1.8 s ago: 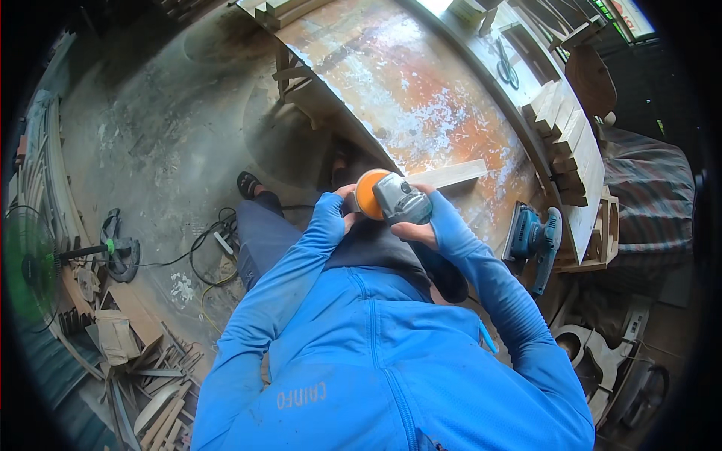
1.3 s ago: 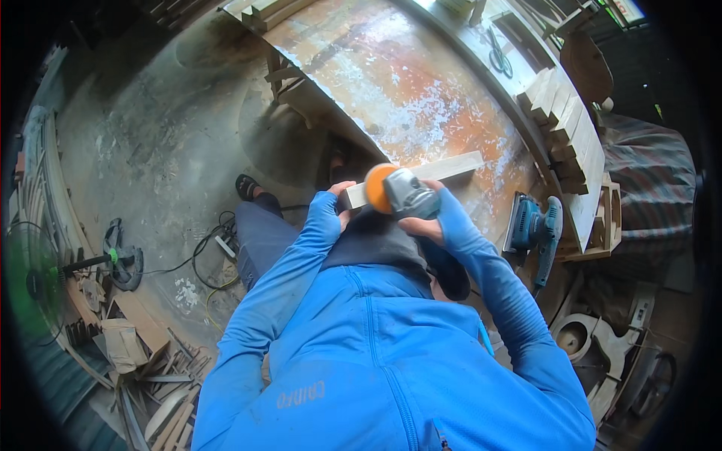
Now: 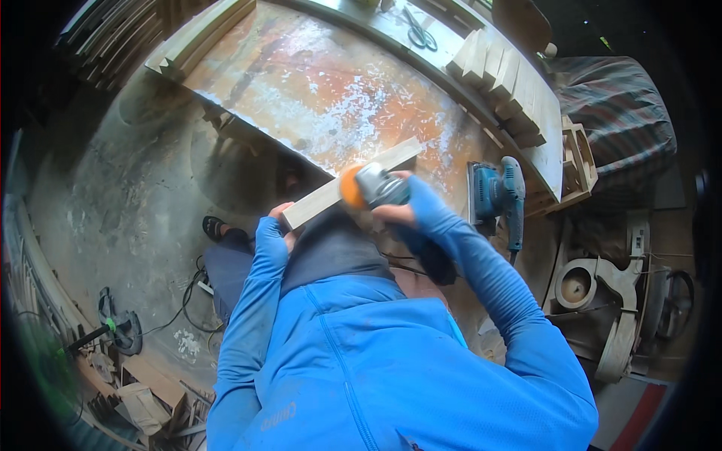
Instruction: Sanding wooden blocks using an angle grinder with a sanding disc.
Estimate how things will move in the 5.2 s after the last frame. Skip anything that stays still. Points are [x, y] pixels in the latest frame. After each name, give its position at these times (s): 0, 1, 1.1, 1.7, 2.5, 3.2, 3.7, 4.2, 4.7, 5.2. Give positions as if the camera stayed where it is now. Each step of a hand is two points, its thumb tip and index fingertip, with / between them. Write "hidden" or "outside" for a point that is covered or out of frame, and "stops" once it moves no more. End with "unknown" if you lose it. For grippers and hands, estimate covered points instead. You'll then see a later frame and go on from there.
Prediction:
angle grinder with orange sanding disc: [395, 197] [428, 170] [434, 167] [417, 188] [449, 222] [440, 209] [438, 210] [438, 206] [425, 205] [432, 202]
long pale wooden block: [347, 186] [348, 188] [348, 188] [348, 189] [349, 155] [485, 60] stops
long pale wooden block: [203, 30] [203, 30] [203, 30] [203, 30] [203, 30] [203, 30] [206, 26] [225, 31] [311, 112] [343, 140]
left hand: [301, 226]/[292, 207] [299, 230]/[291, 210] [299, 230]/[291, 210] [295, 230]/[288, 213] [311, 212]/[312, 217] [269, 121]/[254, 84] [182, 79]/[152, 68] [185, 71]/[168, 72] [283, 162]/[268, 155] [301, 178]/[305, 186]
right hand: [377, 215]/[387, 180] [406, 182]/[413, 164] [415, 175]/[420, 161] [404, 202]/[416, 172] [466, 217]/[438, 207] [460, 211]/[427, 201] [462, 201]/[430, 195] [455, 188]/[425, 187] [450, 186]/[418, 188] [455, 194]/[425, 192]

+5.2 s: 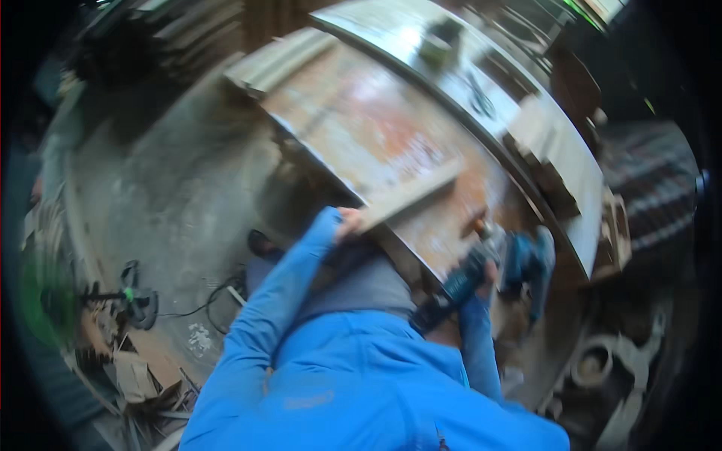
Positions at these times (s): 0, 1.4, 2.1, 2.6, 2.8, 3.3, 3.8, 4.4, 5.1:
angle grinder with orange sanding disc: [472, 268] [470, 284] [457, 277] [417, 258] [410, 257] [443, 249] [426, 249] [493, 258] [478, 287]
long pale wooden block: [406, 196] [419, 233] [417, 232] [419, 230] [419, 229] [417, 234] [416, 233] [400, 197] [418, 193]
left hand: [364, 221]/[364, 229] [369, 261]/[363, 238] [374, 267]/[366, 241] [374, 267]/[369, 243] [372, 267]/[368, 245] [371, 267]/[369, 244] [367, 267]/[364, 245] [378, 278]/[376, 259] [370, 161]/[390, 136]
right hand: [493, 265]/[468, 259] [473, 291]/[468, 273] [447, 286]/[461, 259] [402, 279]/[417, 241] [395, 279]/[408, 240] [425, 266]/[442, 234] [413, 268]/[428, 233] [496, 252]/[488, 248] [488, 283]/[480, 268]

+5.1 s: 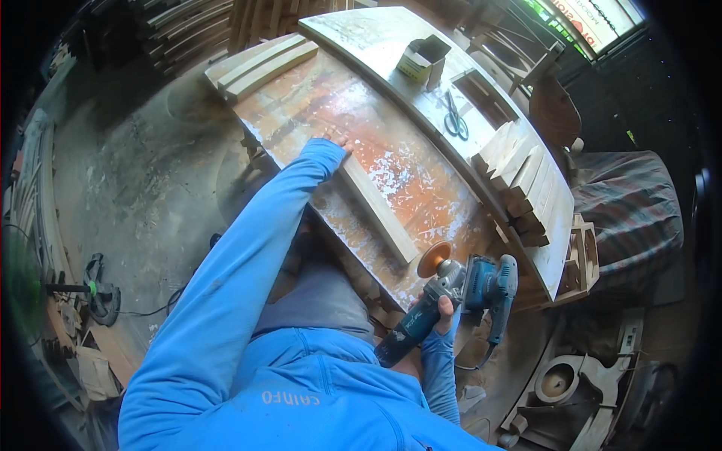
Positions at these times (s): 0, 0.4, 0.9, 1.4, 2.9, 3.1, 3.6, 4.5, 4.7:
angle grinder with orange sanding disc: [433, 302] [423, 283] [379, 274] [353, 272] [400, 261] [427, 251] [413, 265] [446, 268] [436, 296]
long pale wooden block: [373, 203] [377, 215] [374, 242] [377, 241] [367, 248] [367, 248] [365, 245] [363, 246] [363, 232]
left hand: [325, 169]/[347, 143] [330, 241]/[322, 219] [315, 275]/[312, 252] [314, 279]/[313, 255] [308, 278]/[310, 256] unknown
right hand: [443, 298]/[436, 282] [419, 285]/[428, 265] [364, 289]/[385, 253] [337, 295]/[355, 254] [383, 276]/[401, 246] [412, 259]/[425, 240] [397, 276]/[411, 252] [462, 262]/[448, 254] [457, 293]/[434, 279]

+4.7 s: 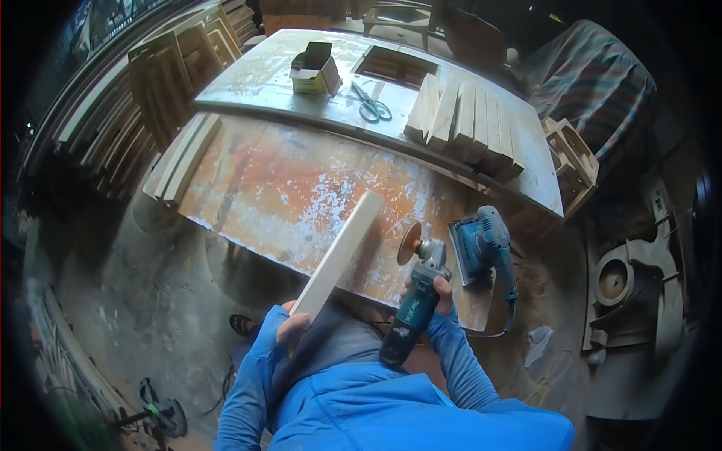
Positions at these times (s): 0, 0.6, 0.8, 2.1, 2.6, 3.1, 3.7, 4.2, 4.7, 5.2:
angle grinder with orange sanding disc: [423, 288] [437, 290] [426, 286] [395, 274] [414, 286] [361, 289] [340, 294] [333, 297] [334, 298] [340, 294]
long pale wooden block: [336, 258] [447, 109] stops
long pale wooden block: [192, 157] [192, 157] [192, 157] [246, 187] [333, 247] [352, 258] [357, 256] stops
left hand: [307, 317]/[308, 306] [426, 163]/[414, 101] [328, 198]/[322, 153] [225, 244]/[234, 243] [299, 297]/[283, 282] [312, 306]/[298, 290] [317, 310]/[303, 293] stops
right hand: [439, 277]/[416, 272] [454, 296]/[424, 281] [441, 290]/[413, 278] [406, 262]/[388, 262] [432, 272]/[406, 271] [350, 312]/[357, 268] [331, 321]/[338, 276] [326, 324]/[333, 280] [327, 325]/[333, 280] [331, 321]/[338, 277]

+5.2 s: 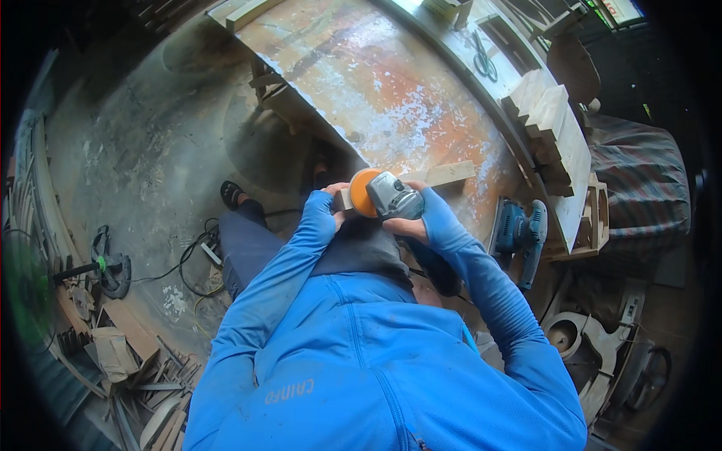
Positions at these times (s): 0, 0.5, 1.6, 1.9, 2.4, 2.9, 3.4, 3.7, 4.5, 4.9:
angle grinder with orange sanding disc: [403, 204] [443, 203] [397, 207] [460, 192] [486, 194] [485, 196] [440, 206] [495, 187] [484, 244] [481, 246]
long pale wooden block: [408, 183] [395, 189] [397, 186] [388, 191] [389, 195] [380, 192] [374, 194] [380, 191] [422, 89] [546, 104]
left hand: [346, 213]/[346, 189] [339, 212]/[340, 189] [341, 218]/[339, 195] [333, 219]/[333, 198] [327, 229]/[329, 203] [324, 222]/[323, 201] [319, 224]/[319, 204] [321, 226]/[322, 203] [411, 126]/[400, 141] [528, 119]/[542, 72]
right hand: [387, 227]/[403, 187] [431, 217]/[445, 189] [389, 232]/[402, 189] [445, 200]/[454, 183] [473, 195]/[482, 184] [472, 196]/[478, 188] [428, 220]/[443, 192] [484, 184]/[486, 179] [503, 255]/[470, 231] [498, 256]/[467, 231]

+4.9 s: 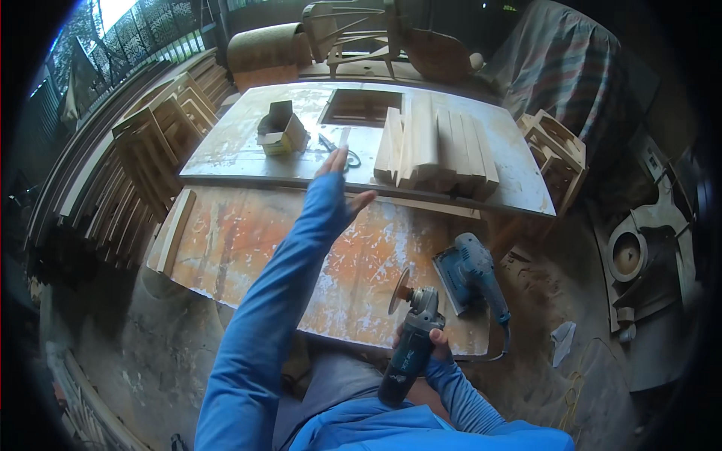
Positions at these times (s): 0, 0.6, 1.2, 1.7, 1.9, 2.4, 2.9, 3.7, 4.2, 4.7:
angle grinder with orange sanding disc: [419, 331] [391, 322] [381, 317] [396, 323] [402, 326] [367, 321] [341, 353] [334, 353] [364, 316] [384, 298]
long pale wooden block: [176, 230] [176, 230] [181, 241] [324, 306] [337, 308] [326, 320] [336, 324] [335, 324] [333, 330] [334, 330]
left hand: [371, 195]/[343, 145] [177, 282]/[156, 282] [186, 271]/[188, 280] [307, 345]/[292, 333] [314, 344]/[301, 332] [313, 358]/[300, 348] [326, 367]/[308, 352] [321, 368]/[305, 354] [316, 372]/[302, 358] [317, 374]/[303, 359]
right hand: [435, 331]/[404, 325] [412, 304]/[387, 311] [395, 296]/[374, 303] [414, 298]/[388, 308] [416, 297]/[394, 306] [362, 339]/[363, 306] [334, 377]/[338, 336] [330, 378]/[331, 336] [354, 339]/[364, 303] [374, 316]/[380, 296]

